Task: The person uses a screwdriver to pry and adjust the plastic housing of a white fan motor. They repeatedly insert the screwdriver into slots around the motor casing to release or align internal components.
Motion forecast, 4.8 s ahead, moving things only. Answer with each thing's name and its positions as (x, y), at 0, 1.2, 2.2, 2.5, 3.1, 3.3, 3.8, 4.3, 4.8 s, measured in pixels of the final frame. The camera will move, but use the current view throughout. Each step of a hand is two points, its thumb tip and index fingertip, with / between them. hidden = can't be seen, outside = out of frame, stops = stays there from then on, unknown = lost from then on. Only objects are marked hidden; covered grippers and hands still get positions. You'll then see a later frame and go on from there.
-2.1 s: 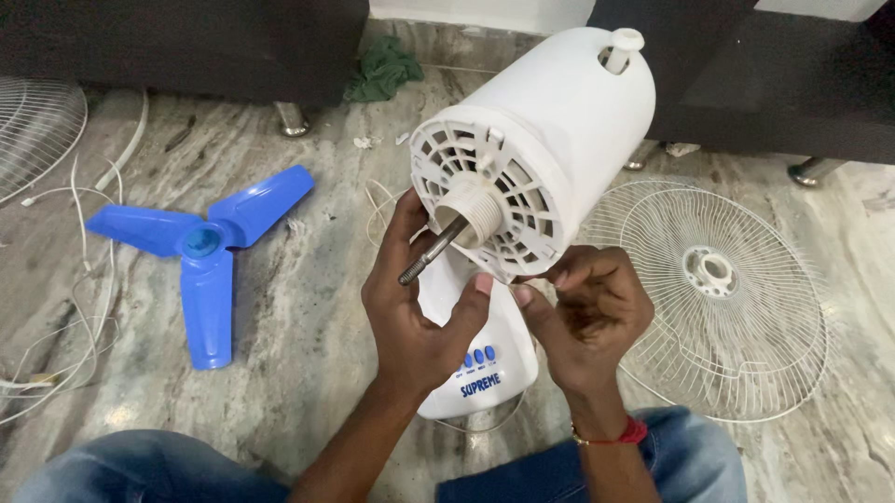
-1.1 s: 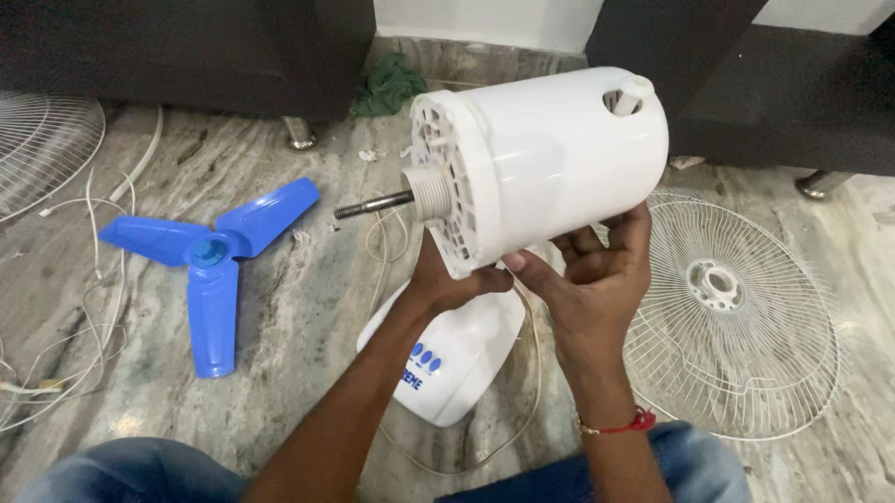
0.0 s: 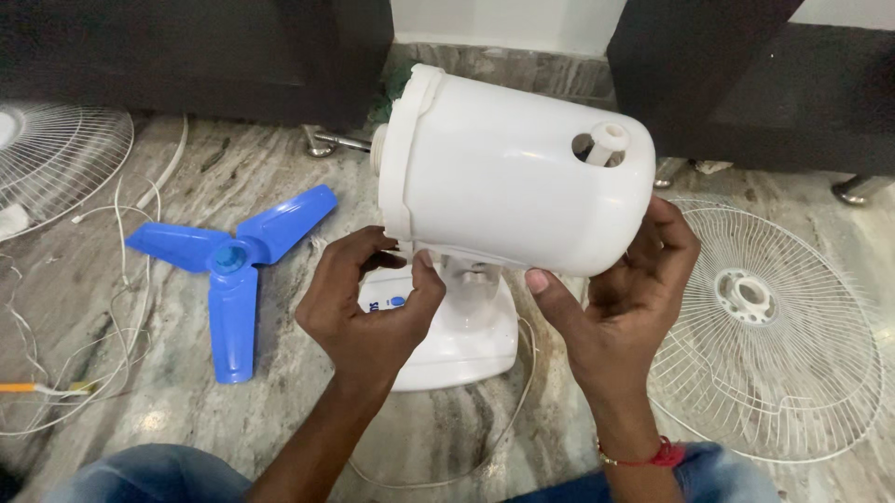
white table fan body with motor housing: (492, 210) (503, 209) (533, 196) (519, 195) (520, 191) (526, 189) (527, 187) (524, 192) (525, 195)
left hand: (420, 255)/(388, 236) (468, 322)/(467, 268) (505, 323)/(471, 288) (448, 268)/(442, 228) (484, 274)/(464, 258) (471, 264)/(455, 244) (474, 273)/(456, 245) (474, 272)/(446, 256) (480, 274)/(450, 262)
right hand: (536, 268)/(644, 198) (463, 274)/(498, 260) (531, 255)/(539, 222) (596, 253)/(590, 233) (560, 264)/(575, 236) (560, 260)/(569, 244) (566, 260)/(577, 239) (538, 263)/(574, 248) (539, 262)/(565, 239)

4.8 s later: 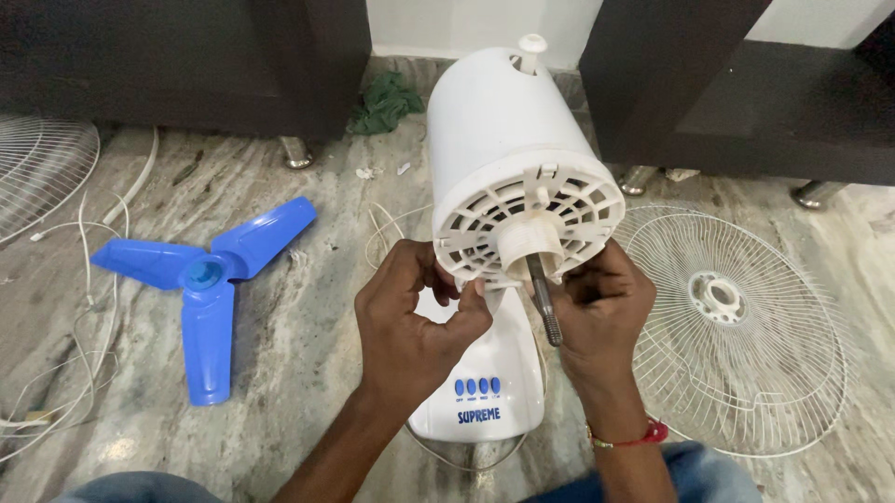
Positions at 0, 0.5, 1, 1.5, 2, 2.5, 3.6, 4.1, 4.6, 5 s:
left hand: (478, 287)/(449, 275) (493, 284)/(468, 264) (492, 273)/(474, 273) (491, 277)/(466, 264) (453, 284)/(447, 259) (458, 295)/(458, 263) (463, 292)/(455, 258) (465, 295)/(448, 256) (472, 286)/(442, 248) (474, 286)/(443, 254)
right hand: (531, 273)/(554, 251) (545, 284)/(554, 263) (544, 276)/(545, 249) (537, 283)/(549, 253) (485, 288)/(561, 255) (473, 288)/(556, 252) (468, 282)/(544, 232) (489, 285)/(547, 255) (547, 293)/(569, 266) (544, 288)/(572, 269)

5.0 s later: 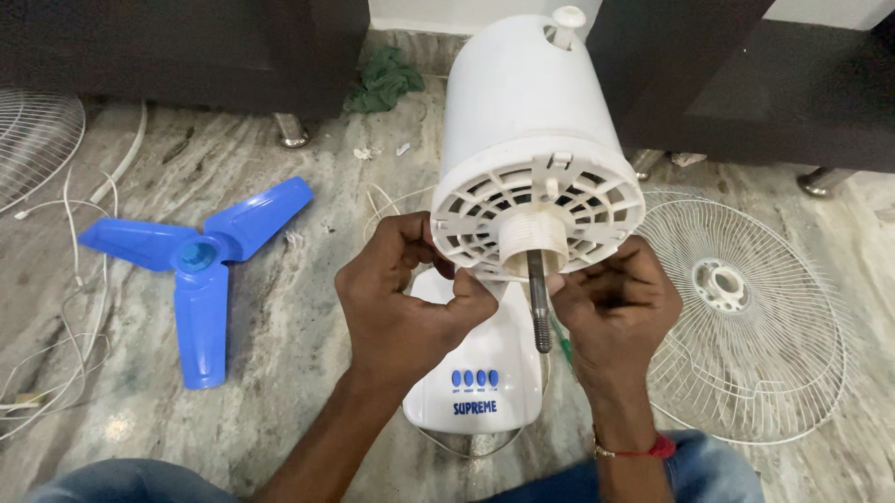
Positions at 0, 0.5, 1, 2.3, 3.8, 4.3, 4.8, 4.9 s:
green-handled screwdriver: (565, 347) (565, 347) (565, 347) (565, 347) (603, 327) (516, 361) (531, 361) (526, 363)
left hand: (478, 268)/(447, 234) (482, 280)/(449, 232) (498, 280)/(464, 237) (475, 270)/(456, 229) (450, 265)/(450, 235) (465, 287)/(455, 245) (466, 280)/(461, 253) (466, 282)/(460, 255)
right hand: (551, 272)/(581, 253) (541, 272)/(590, 248) (529, 262)/(605, 234) (579, 321)/(587, 306) (581, 328)/(599, 304) (477, 326)/(527, 351) (492, 319)/(532, 348) (488, 322)/(521, 352)

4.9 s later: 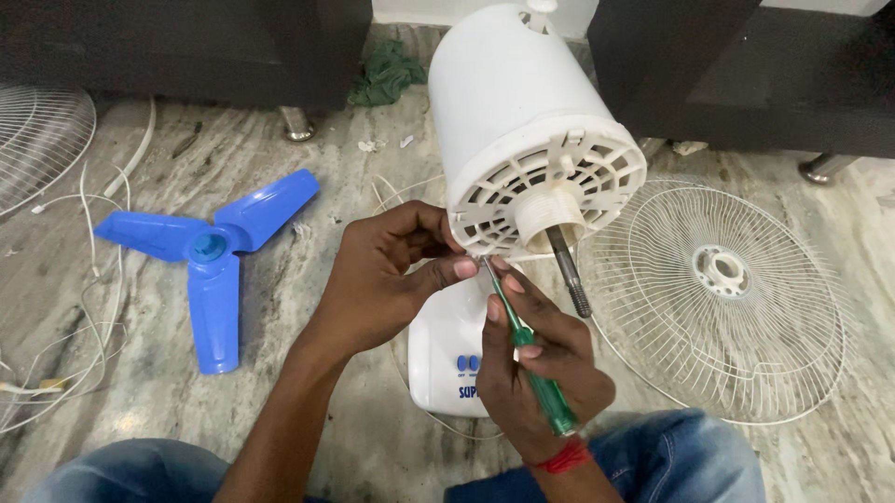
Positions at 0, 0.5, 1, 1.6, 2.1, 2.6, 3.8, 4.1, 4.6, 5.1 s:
green-handled screwdriver: (530, 349) (531, 350) (512, 356) (545, 335) (539, 338) (525, 344) (530, 341) (566, 308) (513, 350) (505, 354)
left hand: (469, 270)/(464, 245) (471, 269)/(465, 244) (469, 269)/(464, 242) (472, 268)/(466, 245) (482, 277)/(463, 247) (494, 283)/(471, 235) (484, 274)/(464, 242) (480, 278)/(463, 243) (488, 273)/(471, 235) (491, 269)/(466, 242)
right hand: (492, 309)/(525, 338) (491, 311)/(534, 334) (479, 311)/(520, 344) (506, 296)/(554, 321) (498, 298)/(544, 324) (491, 295)/(505, 317) (497, 312)/(536, 343) (528, 297)/(563, 307) (489, 320)/(515, 349) (483, 310)/(504, 358)

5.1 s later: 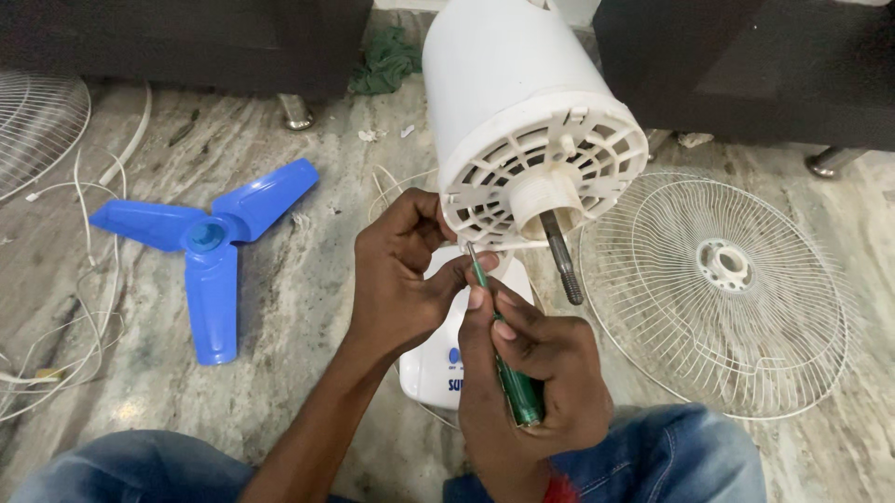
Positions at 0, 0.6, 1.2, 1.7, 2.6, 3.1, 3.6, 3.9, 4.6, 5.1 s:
white table fan body with motor housing: (527, 158) (524, 162) (523, 167) (522, 167) (521, 159) (518, 164) stops
green-handled screwdriver: (503, 342) (539, 324) (528, 331) (538, 318) (589, 351) (551, 352) (540, 344) (575, 326) (528, 325) (517, 320)
left hand: (490, 258)/(465, 230) (496, 258)/(466, 224) (502, 254)/(463, 234) (493, 256)/(458, 234) (482, 230)/(450, 199) (529, 285)/(495, 284) (530, 294)/(533, 266) (532, 313)/(539, 264) (543, 329)/(550, 282) (541, 319)/(522, 302)
right hand: (481, 299)/(502, 348) (510, 289)/(541, 324) (500, 302)/(535, 330) (510, 298)/(542, 322) (573, 299)/(605, 331) (539, 303)/(556, 349) (486, 377)/(555, 303) (535, 355)/(567, 323) (589, 243)/(583, 207) (549, 279)/(559, 242)

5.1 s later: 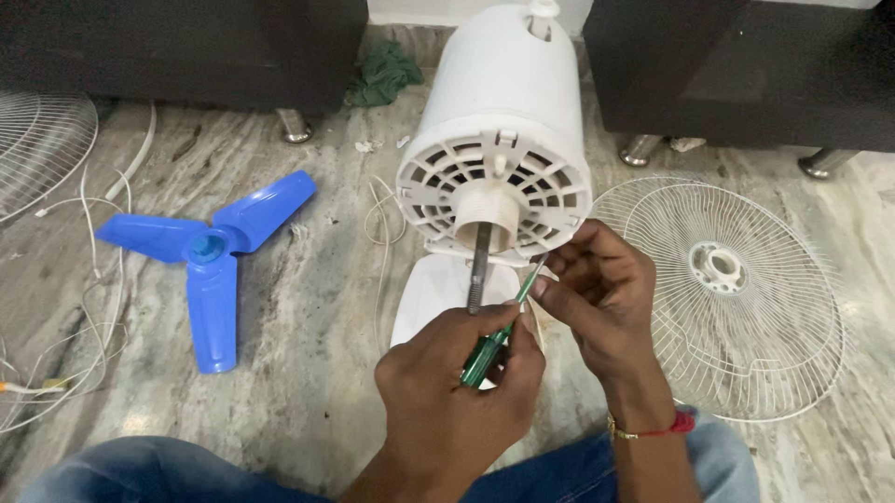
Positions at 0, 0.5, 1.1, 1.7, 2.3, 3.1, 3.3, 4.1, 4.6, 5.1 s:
white table fan body with motor housing: (495, 176) (503, 173) (503, 173) (504, 172) (498, 174) (504, 174) (503, 174) (503, 177) (510, 176) (519, 166)
green-handled screwdriver: (503, 327) (485, 333) (479, 331) (488, 331) (508, 312) (494, 332) (496, 328) (491, 319) stops
left hand: (527, 325)/(507, 309) (497, 332)/(485, 326) (490, 332)/(473, 329) (498, 338)/(484, 333) (520, 337)/(506, 331) (508, 333)/(500, 317) (510, 328)/(507, 309) (501, 321)/(505, 335) (498, 324)/(503, 311) (500, 326)/(500, 298)
right hand: (538, 285)/(546, 249) (539, 272)/(547, 241) (538, 272)/(547, 246) (532, 273)/(546, 251) (533, 278)/(542, 243) (534, 269)/(545, 239) (535, 268)/(546, 237) (530, 269)/(543, 239) (517, 264)/(537, 232) (512, 248)/(543, 219)

